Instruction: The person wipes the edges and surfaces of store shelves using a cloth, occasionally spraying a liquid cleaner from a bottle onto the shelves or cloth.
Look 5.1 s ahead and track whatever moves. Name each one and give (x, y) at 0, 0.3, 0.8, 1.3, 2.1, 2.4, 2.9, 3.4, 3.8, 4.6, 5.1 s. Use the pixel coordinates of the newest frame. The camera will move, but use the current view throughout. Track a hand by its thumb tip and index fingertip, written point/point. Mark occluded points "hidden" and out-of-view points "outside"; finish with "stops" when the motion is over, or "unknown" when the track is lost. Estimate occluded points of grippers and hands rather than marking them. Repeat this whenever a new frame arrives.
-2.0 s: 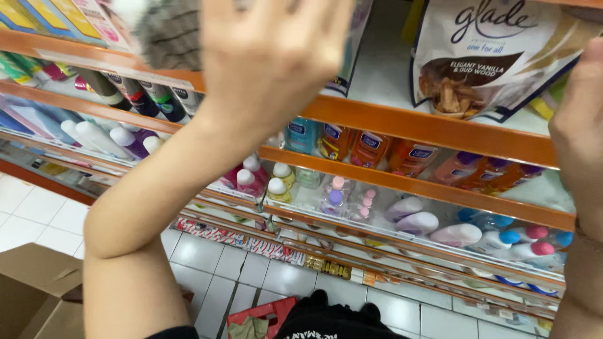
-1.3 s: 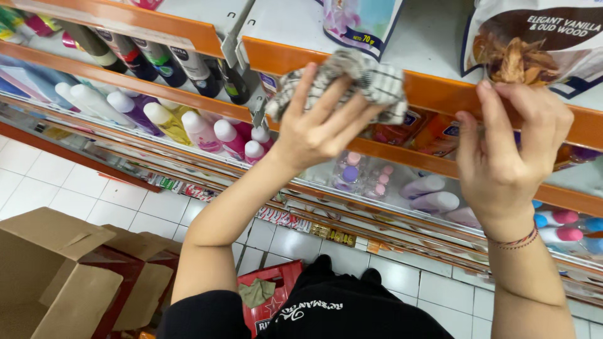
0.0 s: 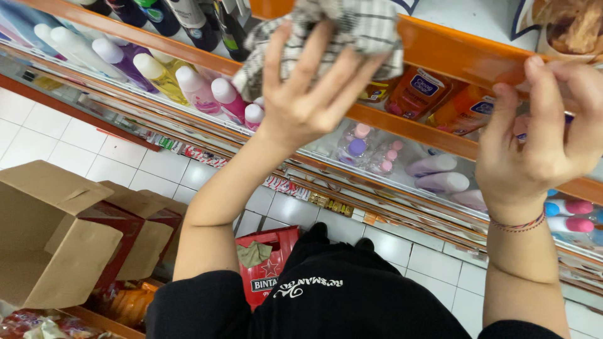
black-and-white checkered cloth: (325, 42) (260, 45) (378, 48) (407, 54) (368, 34) (440, 43) (531, 80) outside outside outside outside
left hand: (349, 67)/(373, 39) (281, 40)/outside (400, 71)/(443, 41) (435, 97)/(480, 71) (423, 58)/(434, 42) (472, 70)/(491, 56) (557, 97)/(583, 84) outside outside outside outside
right hand: (515, 97)/(530, 64) (515, 98)/(528, 71) (515, 101)/(525, 82) (505, 102)/(509, 92) (492, 74)/(500, 69) (581, 113)/outside outside outside outside outside outside

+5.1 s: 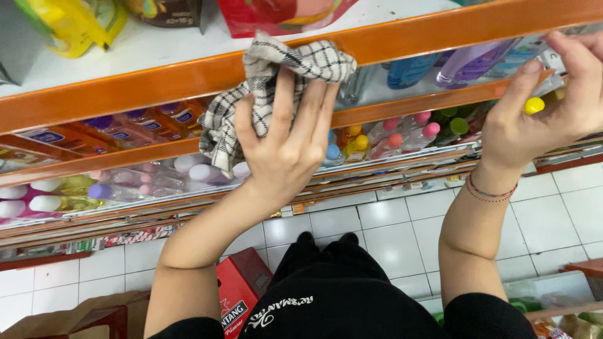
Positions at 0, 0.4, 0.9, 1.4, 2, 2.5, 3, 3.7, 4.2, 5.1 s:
black-and-white checkered cloth: (271, 89) (382, 71) (501, 50) (560, 38) (539, 48) (497, 55) (408, 70) (474, 51) (359, 102) (438, 102)
left hand: (313, 104)/(325, 82) (422, 93)/(437, 62) (535, 77)/(564, 36) (585, 70)/outside (578, 56)/outside (524, 60)/(591, 1) (434, 59)/(458, 2) (516, 50)/outside (380, 110)/(397, 81) (483, 108)/(481, 83)
right hand: (536, 73)/(552, 41) (601, 58)/outside outside outside outside outside outside outside (537, 99)/(542, 86) (577, 98)/(583, 87)

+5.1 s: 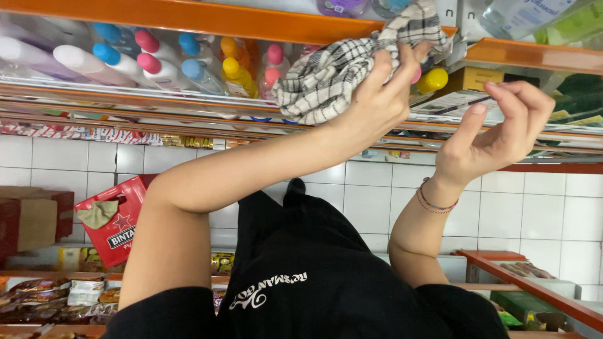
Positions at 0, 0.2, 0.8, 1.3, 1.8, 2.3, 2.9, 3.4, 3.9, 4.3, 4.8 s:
black-and-white checkered cloth: (349, 71) (369, 66) (122, 92) (70, 87) outside outside outside outside outside (100, 211) (166, 208)
left hand: (395, 89)/(398, 56) (404, 96)/(402, 67) (170, 78)/(160, 37) (118, 87)/(96, 48) (12, 106)/outside outside outside outside outside (106, 216)/(99, 227) (191, 202)/(175, 215)
right hand: (479, 97)/(490, 84) (472, 98)/(485, 86) (322, 73)/(324, 57) (166, 80)/(160, 63) (14, 114)/outside outside outside outside outside (99, 210)/(86, 203) (161, 217)/(154, 212)

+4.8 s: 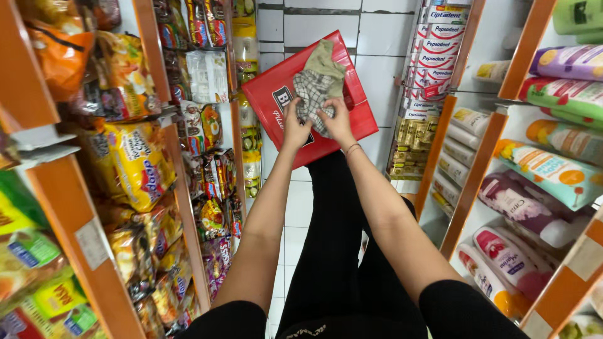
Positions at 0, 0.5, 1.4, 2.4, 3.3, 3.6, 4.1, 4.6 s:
black-and-white checkered cloth: (317, 96) (327, 129) hidden hidden hidden hidden hidden hidden
left hand: (315, 118)/(301, 92) (371, 127)/(369, 97) outside outside outside outside outside unknown
right hand: (309, 103)/(318, 93) (385, 146)/(393, 129) outside outside outside outside outside outside

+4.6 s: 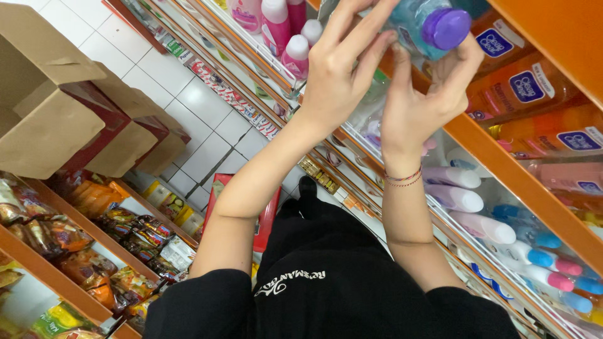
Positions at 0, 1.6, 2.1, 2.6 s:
blue Clean & Clear bottle with purple cap: (427, 25) outside outside (403, 12)
right hand: (402, 45)/(437, 33) (398, 37)/(418, 5) (397, 30)/outside (400, 32)/outside

